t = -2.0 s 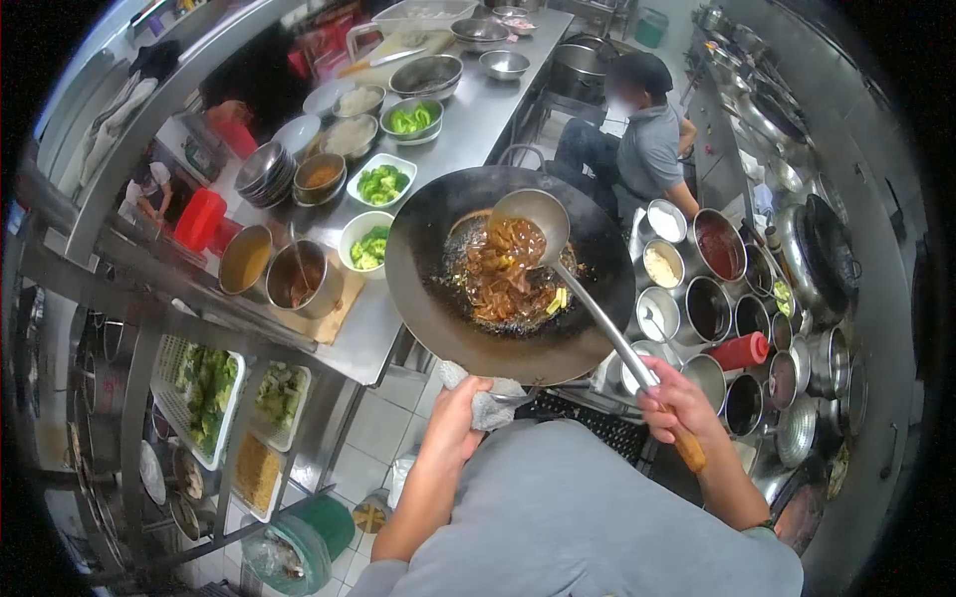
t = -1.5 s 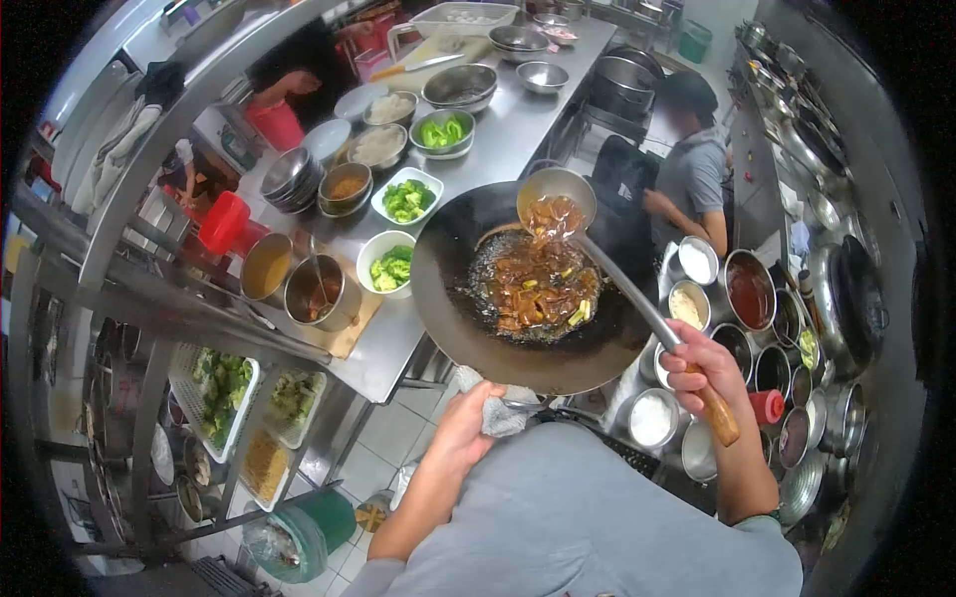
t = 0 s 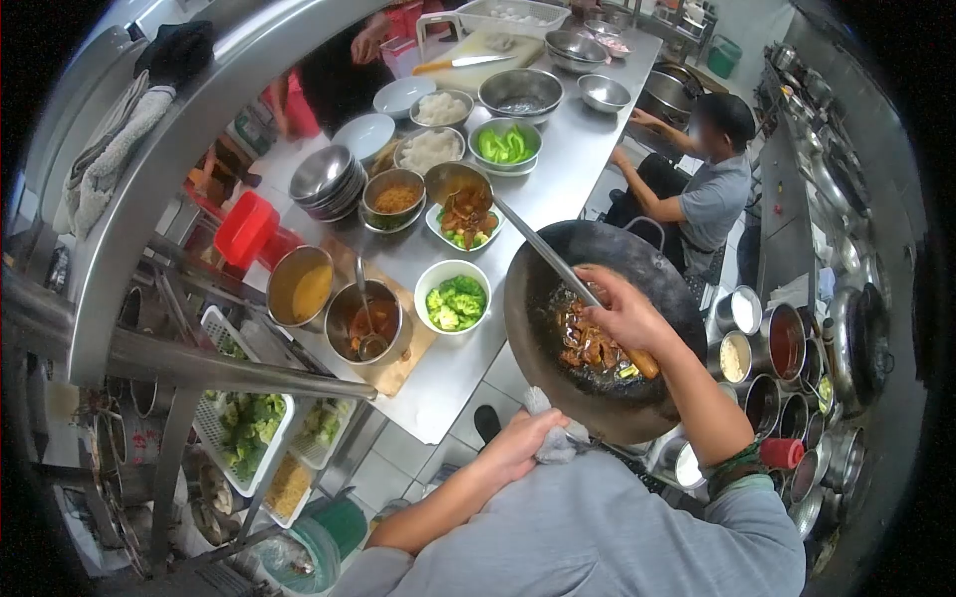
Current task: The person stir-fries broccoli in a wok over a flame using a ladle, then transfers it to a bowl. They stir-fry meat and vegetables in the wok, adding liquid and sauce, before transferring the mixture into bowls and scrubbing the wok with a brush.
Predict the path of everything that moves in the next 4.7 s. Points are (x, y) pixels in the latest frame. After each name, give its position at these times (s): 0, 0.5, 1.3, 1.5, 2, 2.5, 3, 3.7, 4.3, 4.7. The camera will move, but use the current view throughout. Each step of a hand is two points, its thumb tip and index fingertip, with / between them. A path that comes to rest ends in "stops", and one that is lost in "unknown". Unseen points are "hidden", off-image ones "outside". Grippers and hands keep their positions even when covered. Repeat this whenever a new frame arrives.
large black wok: (605, 330) (601, 328) (612, 297) (619, 311) (615, 339) (605, 351) (601, 340) (622, 323) (614, 302) (623, 331)
long metal ladle with wooden handle: (533, 243) (532, 246) (667, 351) (648, 361) (646, 347) (528, 346) (646, 330) (666, 391) (646, 405) (631, 375)
grey cloth: (556, 433) (554, 432) (573, 411) (569, 409) (562, 443) (557, 452) (555, 444) (561, 420) (579, 403) (557, 427)
left hand: (560, 420)/(571, 417) (562, 417)/(572, 411) (584, 403)/(586, 387) (580, 397)/(580, 381) (566, 426)/(575, 423) (565, 436)/(574, 432) (561, 430)/(568, 421) (567, 397)/(573, 394) (590, 395)/(583, 376) (561, 407)/(568, 404)
right hand: (588, 313)/(578, 273) (593, 325)/(583, 280) (676, 428)/(676, 402) (683, 426)/(671, 404) (708, 445)/(692, 409) (600, 436)/(591, 389) (682, 446)/(681, 402) (702, 473)/(695, 446) (692, 484)/(680, 459) (687, 477)/(674, 444)

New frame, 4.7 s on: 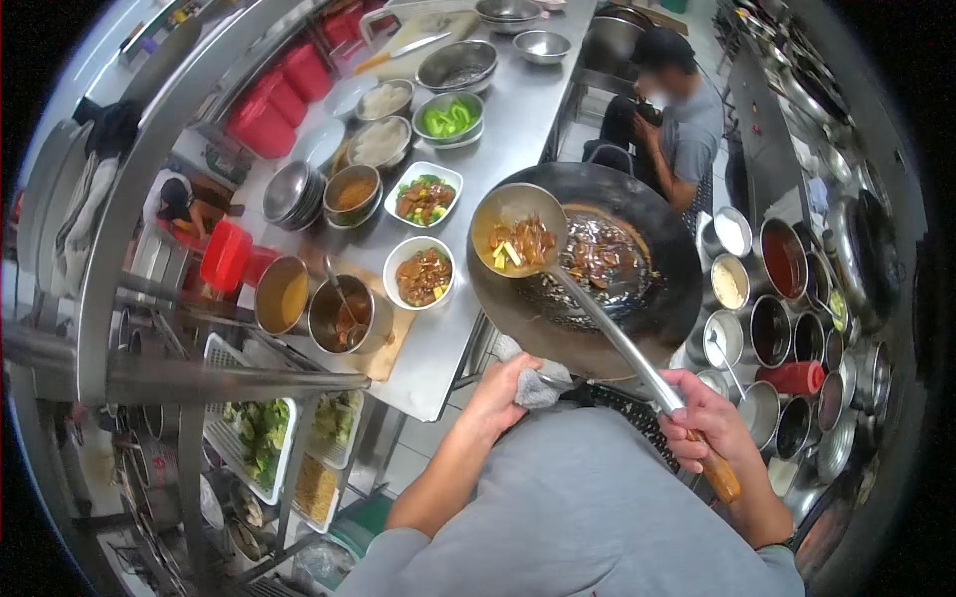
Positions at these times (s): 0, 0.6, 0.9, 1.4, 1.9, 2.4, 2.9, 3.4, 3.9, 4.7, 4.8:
large black wok: (586, 270) (567, 289) (564, 285) (555, 258) (588, 263) (581, 256) (575, 277) (561, 283) (562, 278) (575, 251) (572, 262)
long metal ladle with wooden handle: (592, 312) (473, 296) (475, 294) (660, 279) (611, 321) (639, 293) (580, 234) (476, 218) (467, 200) (592, 285) (585, 279)
grey cloth: (535, 381) (540, 399) (536, 397) (535, 385) (545, 364) (560, 373) (548, 392) (536, 394) (534, 389) (547, 348) (535, 358)
left hand: (535, 360)/(544, 355) (542, 378)/(554, 370) (542, 379)/(553, 371) (541, 370)/(540, 353) (549, 344)/(553, 337) (563, 359)/(561, 342) (544, 369)/(554, 363) (537, 377)/(547, 369) (536, 367)/(546, 362) (558, 333)/(556, 321) (540, 338)/(545, 334)
right hand: (675, 415)/(657, 380) (567, 388)/(552, 338) (576, 385)/(558, 340) (685, 380)/(687, 340) (679, 402)/(659, 376) (652, 364)/(651, 340) (650, 314)/(634, 282) (535, 287)/(524, 245) (533, 271)/(521, 228) (649, 346)/(630, 327) (652, 362)/(636, 332)

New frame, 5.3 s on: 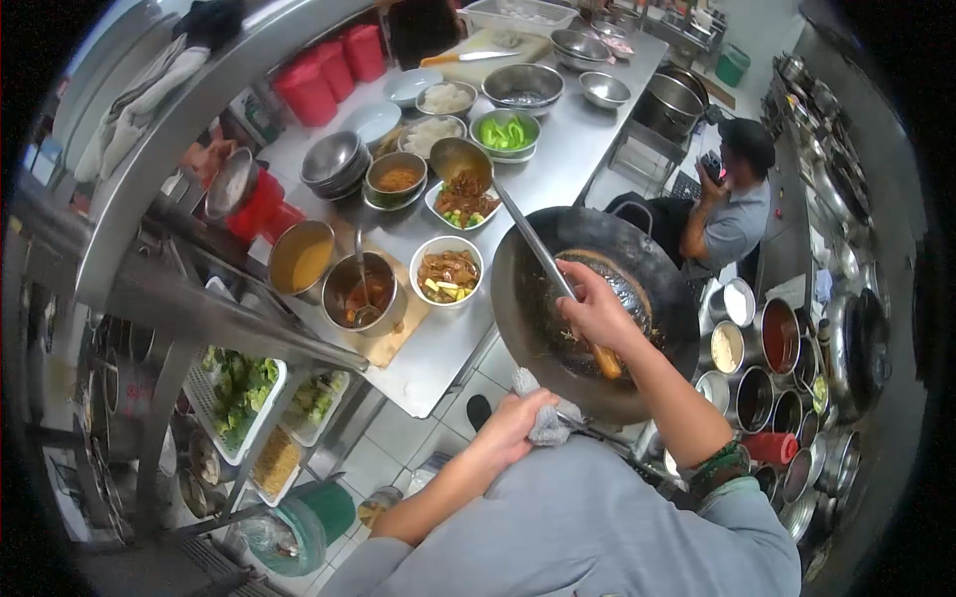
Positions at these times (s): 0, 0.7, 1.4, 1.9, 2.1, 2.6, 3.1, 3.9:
large black wok: (595, 313) (582, 316) (588, 287) (587, 352) (580, 354) (762, 384) (765, 596) outside
long metal ladle with wooden handle: (524, 231) (533, 219) (616, 331) (511, 250) (539, 246) (838, 503) hidden outside
grey cloth: (547, 416) (547, 426) (561, 389) (535, 480) (527, 485) (676, 552) outside outside
left hand: (554, 395)/(563, 391) (554, 411)/(560, 403) (574, 381)/(575, 377) (534, 468)/(545, 466) (529, 480)/(539, 471) (688, 571)/(691, 531) outside (773, 596)/(766, 595)
right hand: (564, 305)/(560, 267) (585, 293)/(575, 254) (664, 401)/(652, 373) (547, 334)/(548, 295) (557, 315)/(554, 294) outside/(733, 578) outside outside

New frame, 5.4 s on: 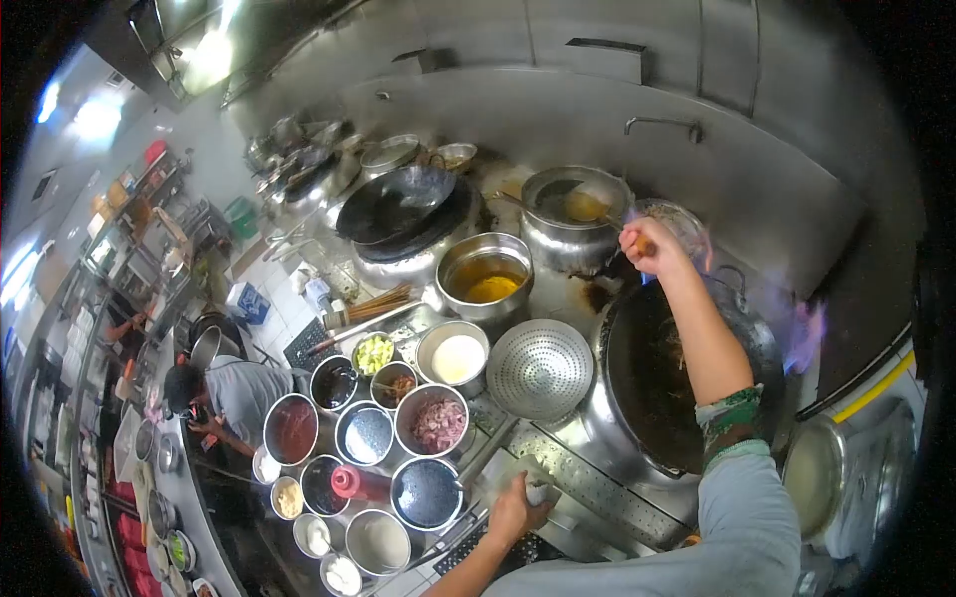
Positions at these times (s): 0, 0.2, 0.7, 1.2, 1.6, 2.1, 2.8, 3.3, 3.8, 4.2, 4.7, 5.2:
long metal ladle with wooden handle: (609, 222) (622, 219) (736, 322) (755, 279) (611, 212) (593, 223) (630, 245) (747, 409) (821, 483) (820, 464) stops
bamboo wok brush: (697, 535) (697, 535) (697, 535) (697, 535) (697, 535) (697, 535) (697, 535) (697, 535) (697, 535) (697, 535) (759, 551) (685, 364)
left hand: (549, 504)/(522, 473) (550, 507)/(521, 474) (649, 494)/(656, 471) (685, 491)/(677, 483) (618, 524)/(626, 485) (410, 580)/(401, 563) (398, 588)/(391, 566) (446, 590)/(449, 569) (631, 547)/(642, 519) (686, 502)/(690, 491) (681, 498)/(685, 489) (643, 547)/(663, 511)
right hand: (623, 230)/(629, 232) (666, 232)/(662, 234) (765, 376)/(763, 380) (779, 394)/(784, 355) (608, 254)/(614, 246) (598, 241)/(590, 245) (674, 261)/(664, 255) (756, 476)/(758, 486) (785, 584)/(810, 552) (736, 580)/(760, 561) outside/(748, 579) (704, 404)/(710, 395)

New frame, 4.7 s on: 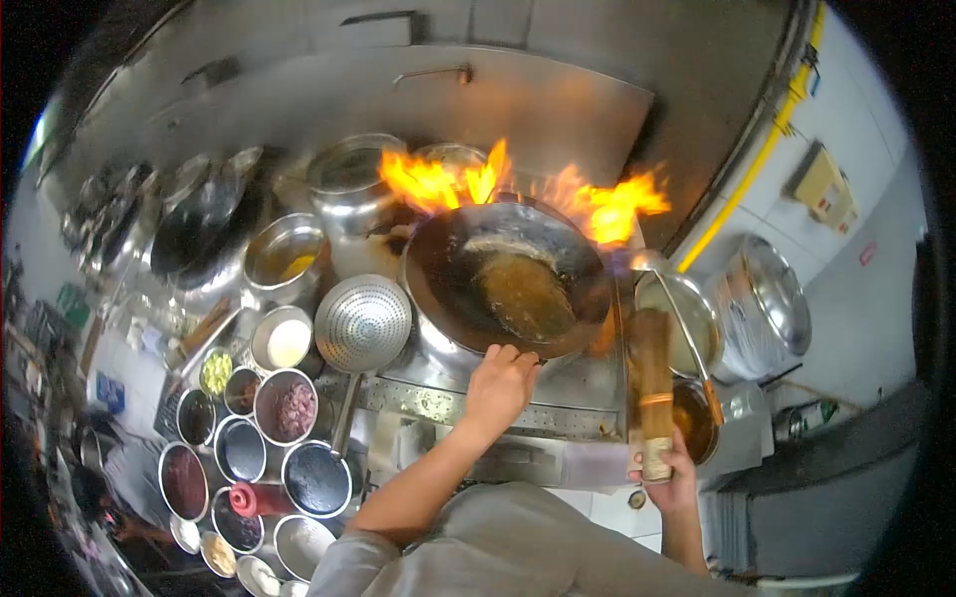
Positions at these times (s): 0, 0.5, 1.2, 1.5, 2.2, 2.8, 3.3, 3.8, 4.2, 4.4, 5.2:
bamboo wok brush: (654, 393) (491, 267) (523, 256) (492, 307) (539, 277) (525, 270) (544, 311) (548, 260) (554, 267) (522, 239) (647, 229)
left hand: (533, 369)/(533, 360) (518, 421)/(513, 378) (355, 479)/(337, 443) (397, 461)/(386, 431) (335, 491)/(317, 460) (339, 475)/(322, 447) (325, 483)/(311, 460) (319, 482)/(311, 466) (303, 488)/(293, 470) (323, 467)/(310, 447) (546, 373)/(522, 374)
right hand: (662, 454)/(658, 417) (519, 287)/(524, 279) (554, 269)/(552, 264) (535, 329)/(527, 305) (572, 277)/(575, 279) (559, 279)/(553, 271) (583, 321)/(579, 317) (585, 275)/(591, 268) (585, 267)/(586, 267) (555, 264)/(553, 255) (675, 271)/(681, 246)

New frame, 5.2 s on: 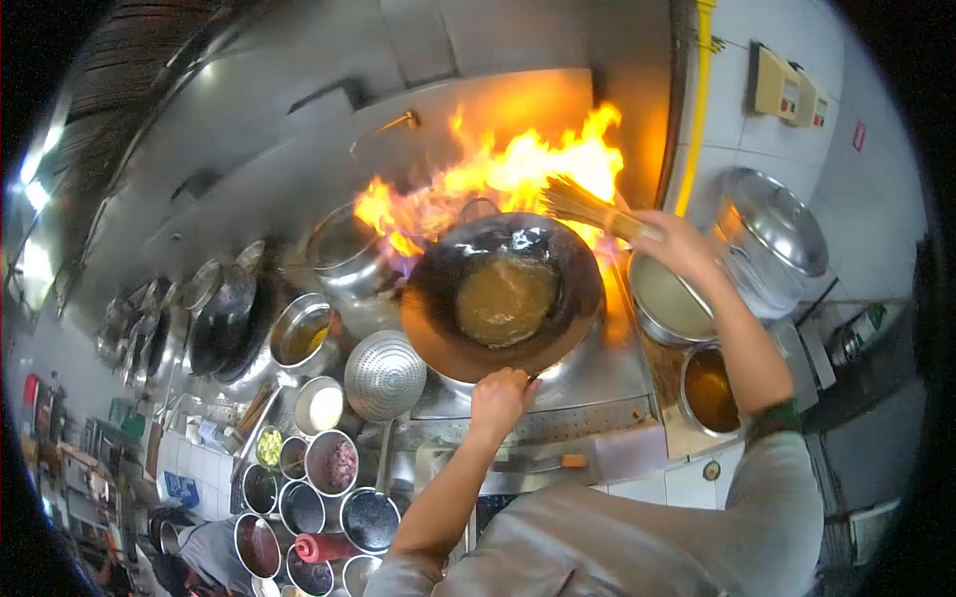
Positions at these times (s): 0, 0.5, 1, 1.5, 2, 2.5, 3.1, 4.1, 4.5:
large black wok: (502, 297) (470, 256) (429, 224) (487, 305) stops
long metal ladle with wooden handle: (533, 271) (533, 271) (533, 271) (599, 261) (361, 237) (342, 250) (417, 242) (621, 290) (621, 290)
bamboo wok brush: (597, 212) (629, 389) (603, 401) stops
left hand: (540, 381)/(518, 388) (462, 316)/(435, 326) (384, 223)/(377, 240) (523, 387)/(506, 388) (446, 461)/(418, 430) (341, 564)/(327, 558) (359, 527)/(348, 518) (468, 464)/(458, 445) (451, 484)/(442, 468)
right hand: (635, 243)/(638, 215) (645, 425)/(655, 401) (694, 383)/(711, 357) (677, 328)/(679, 325) (393, 262)/(391, 252) (355, 250)/(360, 246) (467, 235)/(470, 235) (668, 377)/(677, 356) (592, 393)/(588, 366)

